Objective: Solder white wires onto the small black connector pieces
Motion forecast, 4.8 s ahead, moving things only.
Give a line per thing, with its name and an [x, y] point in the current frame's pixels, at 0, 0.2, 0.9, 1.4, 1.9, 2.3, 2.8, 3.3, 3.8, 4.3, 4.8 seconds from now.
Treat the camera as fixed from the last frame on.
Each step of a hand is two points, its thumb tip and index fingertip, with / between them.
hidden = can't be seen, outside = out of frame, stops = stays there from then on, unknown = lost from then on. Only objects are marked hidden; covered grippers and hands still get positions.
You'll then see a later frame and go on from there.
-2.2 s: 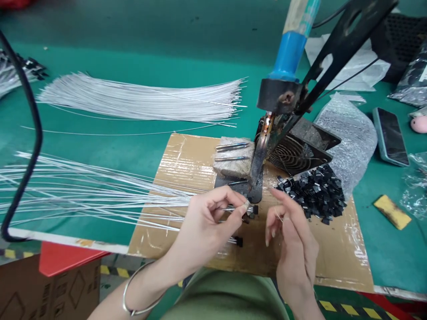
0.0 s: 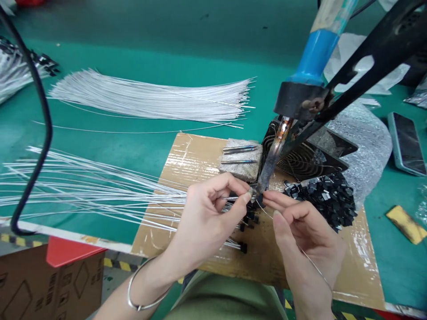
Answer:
thin solder wire: [304, 252] [303, 252] [301, 253] [301, 253] [300, 253] [300, 255] [295, 255] [289, 258] stops
right hand: [273, 211]/[276, 228] [272, 210]/[276, 228] [271, 211]/[275, 227] [271, 211]/[275, 228] [270, 210]/[274, 226] [270, 211]/[272, 226] [269, 212]/[271, 226] [266, 215]/[267, 225] stops

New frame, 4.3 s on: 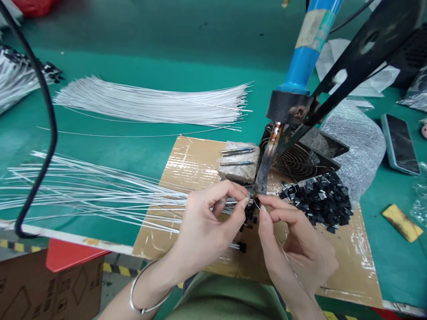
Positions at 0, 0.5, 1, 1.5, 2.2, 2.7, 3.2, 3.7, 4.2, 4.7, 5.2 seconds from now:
thin solder wire: [286, 256] [285, 256] [307, 242] [350, 247] hidden hidden [348, 248] [340, 240] [343, 246] [345, 249] [312, 274]
pair of white wires: hidden hidden hidden hidden hidden hidden hidden [169, 95] [156, 93] [151, 75] [97, 159]
left hand: [244, 200]/[247, 208] [243, 201]/[246, 210] [233, 203]/[241, 208] [207, 132]/[210, 131] [225, 104]/[226, 114] [218, 84]/[227, 85] [241, 107]/[243, 116] [248, 88]/[254, 94] [245, 105]/[243, 111] [227, 38]/[236, 44] [190, 184]/[183, 196]
right hand: [263, 212]/[263, 222] [261, 215]/[263, 222] [288, 212]/[290, 223] [328, 217]/[330, 219] unknown

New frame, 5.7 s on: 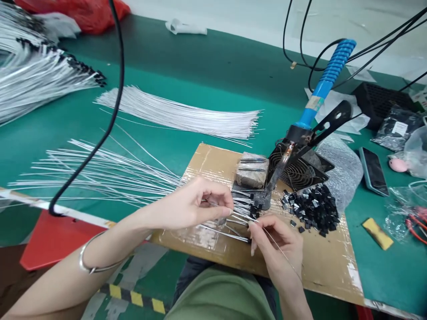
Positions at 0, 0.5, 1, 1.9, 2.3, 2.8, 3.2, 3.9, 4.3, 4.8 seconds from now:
thin solder wire: [278, 247] [278, 244] [296, 229] [289, 235] [289, 235] [290, 230] [291, 233] [290, 233] [290, 233] [291, 228]
pair of white wires: [170, 182] [172, 184] [174, 178] [178, 177] stops
left hand: [235, 211]/[226, 220] [248, 219]/[247, 232] [259, 214]/[249, 223] [261, 212]/[253, 221] [262, 215]/[253, 223] [260, 216]/[252, 225] [259, 215]/[252, 222] [258, 210]/[253, 217] [257, 212]/[253, 219] [256, 214]/[251, 222]
right hand: [251, 221]/[251, 235] [255, 221]/[251, 237] [306, 213]/[273, 215] [266, 218]/[260, 218] [266, 219]/[261, 219] [267, 218]/[262, 221] [268, 214]/[262, 217] [269, 213]/[261, 212] [266, 215]/[261, 215] [266, 214]/[261, 220]

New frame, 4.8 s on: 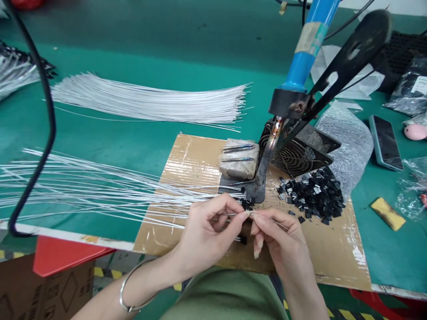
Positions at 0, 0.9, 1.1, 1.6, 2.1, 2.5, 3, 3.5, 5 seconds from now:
thin solder wire: [287, 229] [287, 238] [310, 241] [323, 250] [320, 237] [297, 228] [294, 228] [296, 239] [295, 234]
pair of white wires: [135, 185] [138, 185] [138, 185] [139, 185] [140, 184] [143, 183] [146, 182] [146, 180] [145, 173]
small black connector: [292, 213] [292, 213] [293, 215] [297, 217] [283, 213] [259, 206] [256, 206] [259, 206] [257, 189]
left hand: [245, 213]/[241, 223] [249, 211]/[244, 220] [246, 209]/[245, 215] [248, 210]/[246, 216] [248, 207]/[248, 212] [248, 206]/[247, 213] [252, 208]/[249, 217] [252, 204]/[250, 213] [249, 188]/[248, 194]
right hand: [256, 215]/[251, 221] [257, 214]/[250, 217] [279, 211]/[278, 207] [296, 216]/[298, 217] [283, 209]/[284, 208] [261, 201]/[260, 204] [259, 202]/[257, 206] [287, 208]/[270, 192] [271, 204]/[273, 218]

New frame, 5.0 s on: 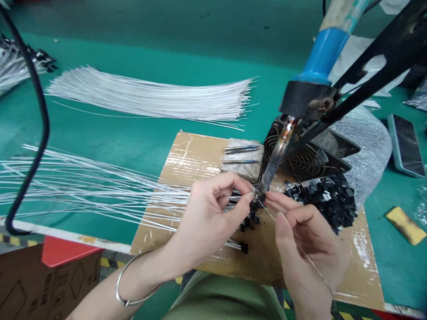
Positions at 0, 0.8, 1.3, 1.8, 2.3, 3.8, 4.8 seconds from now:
thin solder wire: [304, 252] [304, 253] [303, 257] [302, 258] [302, 259] [290, 264] [288, 262]
pair of white wires: [136, 178] [133, 178] [131, 179] [132, 178] [130, 178] stops
right hand: [276, 214]/[279, 231] [276, 214]/[277, 231] [274, 214]/[277, 232] [273, 215]/[276, 233] [272, 214]/[274, 232] [264, 215]/[266, 229] [263, 217]/[266, 225]

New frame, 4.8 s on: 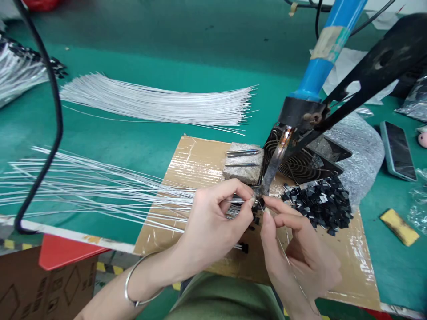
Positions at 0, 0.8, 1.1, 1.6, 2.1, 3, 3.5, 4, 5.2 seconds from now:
thin solder wire: [287, 258] [287, 259] [292, 256] [293, 251] [293, 250] [321, 244] [340, 249] [355, 256] hidden
small black connector: [260, 203] [260, 203] [260, 203] [260, 198] [260, 197] [253, 205] [251, 212] hidden hidden
left hand: [248, 201]/[252, 208] [248, 201]/[251, 208] [249, 200]/[250, 205] [254, 197]/[251, 203] [253, 197]/[250, 203] [246, 203]/[245, 209] [236, 210]/[242, 212] [210, 130]/[212, 126] [164, 147]/[156, 151]
right hand: [263, 217]/[266, 224] [261, 216]/[265, 222] [266, 211]/[266, 223] [268, 208]/[267, 220] [268, 210]/[269, 221] [301, 211]/[302, 222] [316, 210]/[319, 219] [333, 214]/[330, 224] unknown

